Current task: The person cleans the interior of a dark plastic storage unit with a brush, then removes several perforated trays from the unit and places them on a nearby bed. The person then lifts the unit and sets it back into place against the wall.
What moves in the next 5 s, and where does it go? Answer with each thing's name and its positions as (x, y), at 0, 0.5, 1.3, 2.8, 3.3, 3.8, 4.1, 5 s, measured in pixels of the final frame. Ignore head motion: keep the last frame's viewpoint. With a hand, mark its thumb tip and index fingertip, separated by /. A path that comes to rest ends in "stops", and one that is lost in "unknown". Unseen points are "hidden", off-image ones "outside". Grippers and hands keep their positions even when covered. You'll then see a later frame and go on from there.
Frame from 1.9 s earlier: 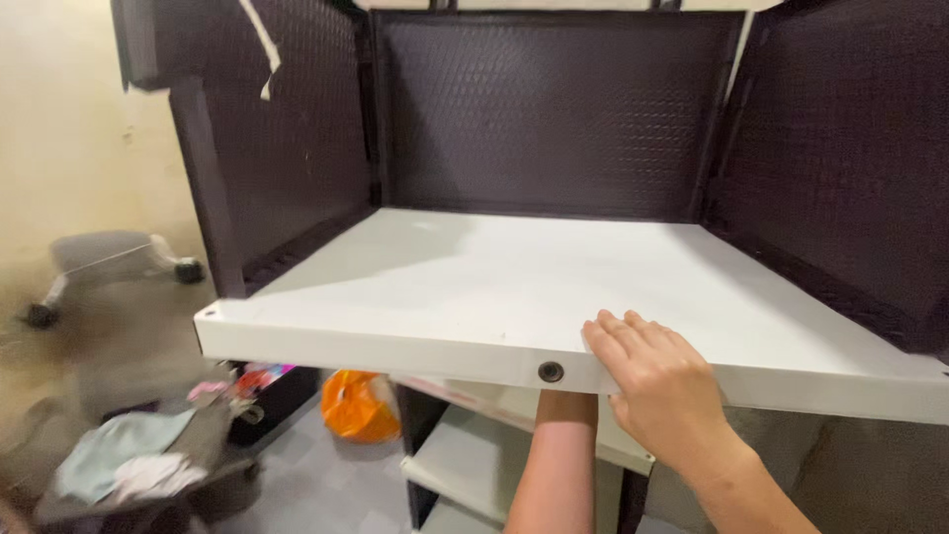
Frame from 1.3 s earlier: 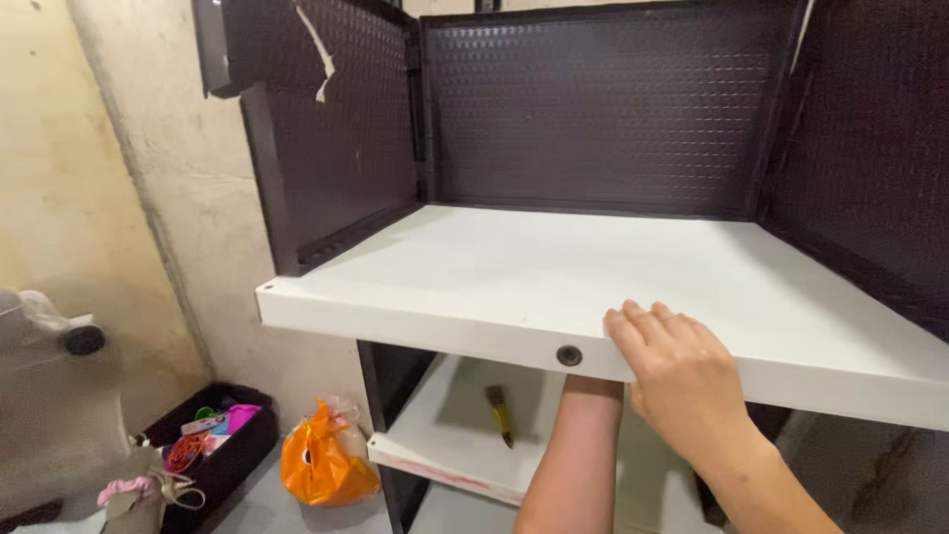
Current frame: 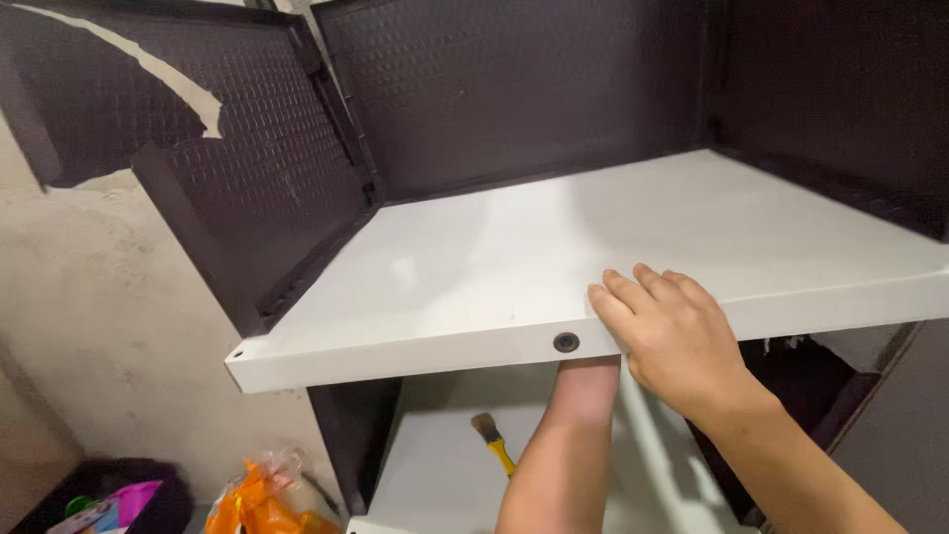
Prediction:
white plastic shelf section with dark side panels: (549, 237) (562, 278) (565, 262) (610, 271) (638, 270) (643, 274) (651, 273) (625, 273)
left hand: (572, 276)/(611, 254) (592, 326)/(617, 306) (841, 380)/(819, 359) (804, 346)/(776, 338) (799, 354)/(761, 343) (790, 357)/(742, 338) (794, 348)/(747, 332) (790, 345)/(762, 334)
right hand: (640, 319)/(602, 289) (681, 370)/(643, 338) (921, 360)/(928, 333) (815, 395)/(816, 357) (808, 402)/(802, 363) (822, 365)/(821, 320) (821, 363)/(835, 310) (786, 336)/(770, 317)

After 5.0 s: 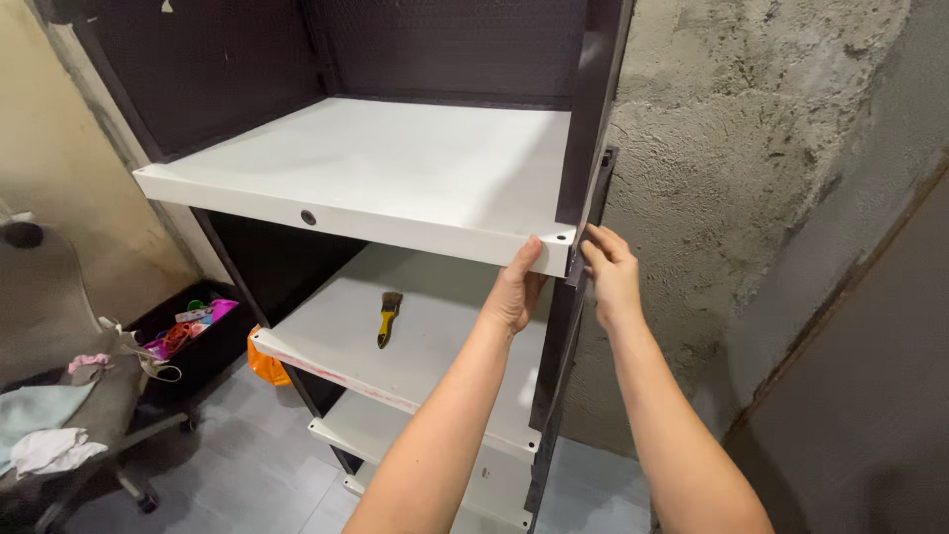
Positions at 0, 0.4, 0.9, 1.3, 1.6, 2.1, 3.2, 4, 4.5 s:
left hand: (532, 240)/(550, 236) (539, 246)/(551, 241) (535, 237)/(542, 234) (539, 246)/(540, 240) (526, 243)/(535, 241) (525, 234)/(538, 231) (540, 245)/(545, 236) (549, 236)/(554, 229) (558, 248)/(557, 239)
right hand: (584, 244)/(586, 228) (583, 235)/(573, 227) (596, 187)/(584, 200) (601, 195)/(583, 204) (593, 203)/(576, 205) (586, 230)/(580, 214) (576, 234)/(568, 229) (586, 218)/(574, 227) (591, 219)/(581, 225)

